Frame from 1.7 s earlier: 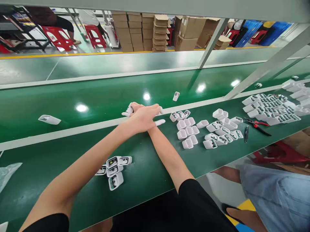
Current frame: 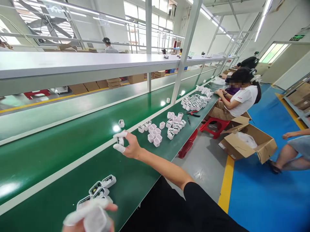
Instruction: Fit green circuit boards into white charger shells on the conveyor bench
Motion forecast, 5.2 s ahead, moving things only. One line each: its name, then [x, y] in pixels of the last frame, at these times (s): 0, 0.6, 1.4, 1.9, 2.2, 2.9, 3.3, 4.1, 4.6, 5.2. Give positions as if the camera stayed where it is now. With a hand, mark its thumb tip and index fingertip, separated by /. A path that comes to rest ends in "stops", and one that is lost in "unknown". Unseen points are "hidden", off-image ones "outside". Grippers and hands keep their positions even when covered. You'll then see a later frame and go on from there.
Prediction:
green circuit board: [120, 140] [83, 159] [68, 167] [52, 174] [53, 174] [53, 174] [58, 170] hidden hidden hidden
white charger shell: hidden hidden outside outside outside outside outside [8, 188] [20, 173] [42, 164]
right hand: [109, 145]/[113, 139] [59, 190]/[57, 161] unknown

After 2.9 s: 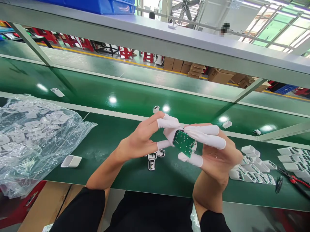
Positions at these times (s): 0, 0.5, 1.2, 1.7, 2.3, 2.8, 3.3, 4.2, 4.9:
green circuit board: [184, 142] [180, 137] hidden hidden hidden hidden hidden hidden hidden
white charger shell: [171, 134] [172, 134] [174, 132] [178, 127] [180, 129] [172, 131] [174, 129] [177, 127] [164, 114]
left hand: [174, 141]/[184, 127] [176, 144]/[185, 124] [178, 140]/[172, 126] [178, 138]/[170, 128] [179, 139]/[173, 129] [177, 140]/[168, 130] [179, 139]/[174, 127] [179, 133]/[170, 127] [166, 114]/[160, 115]
right hand: [179, 150]/[195, 135] [176, 141]/[182, 127] [171, 140]/[177, 125] [186, 123]/[177, 124] [178, 125]/[184, 129] [172, 132]/[183, 131] [172, 131]/[183, 130] [181, 123]/[181, 132] [197, 112]/[187, 118]

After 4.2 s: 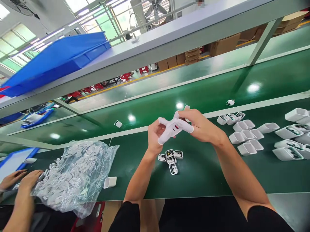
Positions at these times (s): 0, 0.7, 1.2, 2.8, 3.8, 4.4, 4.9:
white charger shell: [174, 127] [165, 117] [162, 116] [177, 130] [154, 122] [156, 135] [157, 137]
white charger shell: [187, 108] [187, 108] [187, 108] [153, 114] [200, 129] [203, 132] [206, 128]
green circuit board: [231, 102] [231, 102] [231, 102] [231, 102] [231, 135] [261, 135] [261, 136]
left hand: [174, 133]/[171, 129] [165, 116]/[162, 119] [166, 119]/[159, 117] [178, 129]/[179, 129] [154, 126]/[155, 121] [153, 140]/[153, 140] [229, 123]/[224, 111]
right hand: [172, 122]/[182, 130] [183, 106]/[183, 114] [182, 106]/[183, 114] [156, 112]/[155, 110] [190, 117]/[194, 120] [191, 125]/[195, 125] [191, 123]/[195, 123]

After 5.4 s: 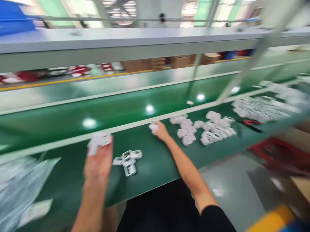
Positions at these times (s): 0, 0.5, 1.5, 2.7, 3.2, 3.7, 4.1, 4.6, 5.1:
white charger shell: [84, 152] [49, 163] [78, 145] [94, 141] [86, 142] [91, 135] [70, 134] stops
right hand: [147, 126]/[150, 126] [148, 128]/[152, 127] [147, 129]/[150, 127] [146, 130]/[150, 128] [146, 131]/[150, 128] [146, 130]/[150, 128] [147, 131]/[150, 128] [149, 127]/[152, 125] [154, 121]/[157, 120]

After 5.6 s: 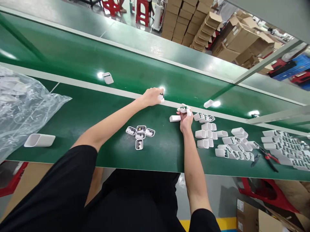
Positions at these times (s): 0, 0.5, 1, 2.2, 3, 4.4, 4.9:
white charger shell: [175, 119] [175, 119] [176, 129] [164, 114] [162, 115] [166, 112] [165, 112]
green circuit board: [183, 109] [187, 108] [193, 111] [172, 122] [158, 118] [172, 94] hidden
green circuit board: [161, 96] [157, 111] stops
left hand: [160, 103]/[162, 98] [175, 123]/[174, 118] [178, 139]/[177, 124] [160, 129]/[167, 107] [158, 128]/[165, 104] [159, 136]/[173, 85] [160, 137]/[161, 101]
right hand: [188, 107]/[182, 105] [185, 108]/[188, 106] [189, 107]/[191, 107] [169, 134]/[192, 103] [159, 130]/[173, 105] [159, 123]/[178, 90] [158, 127]/[173, 96]

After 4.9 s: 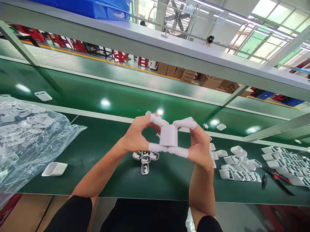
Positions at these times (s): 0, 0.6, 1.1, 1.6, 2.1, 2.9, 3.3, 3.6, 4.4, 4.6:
white charger shell: [169, 135] [170, 127] [154, 124] [123, 132] [126, 134] [127, 132] [136, 134] [136, 133] [132, 141] [133, 143]
white charger shell: [146, 118] [146, 118] [146, 118] [146, 118] [121, 113] [173, 138] stops
left hand: [167, 155]/[165, 128] [165, 119]/[167, 121] [148, 122]/[147, 119] [124, 133]/[125, 133] [125, 135]/[128, 133] [128, 134]/[130, 131] [136, 136]/[138, 135] [136, 135]/[137, 135] [124, 140]/[133, 141] [125, 140]/[132, 140]
right hand: [165, 148]/[174, 126] [175, 127]/[170, 124] [187, 121]/[169, 114] [166, 114]/[159, 115] [119, 115]/[121, 111] [166, 138]/[169, 132] stops

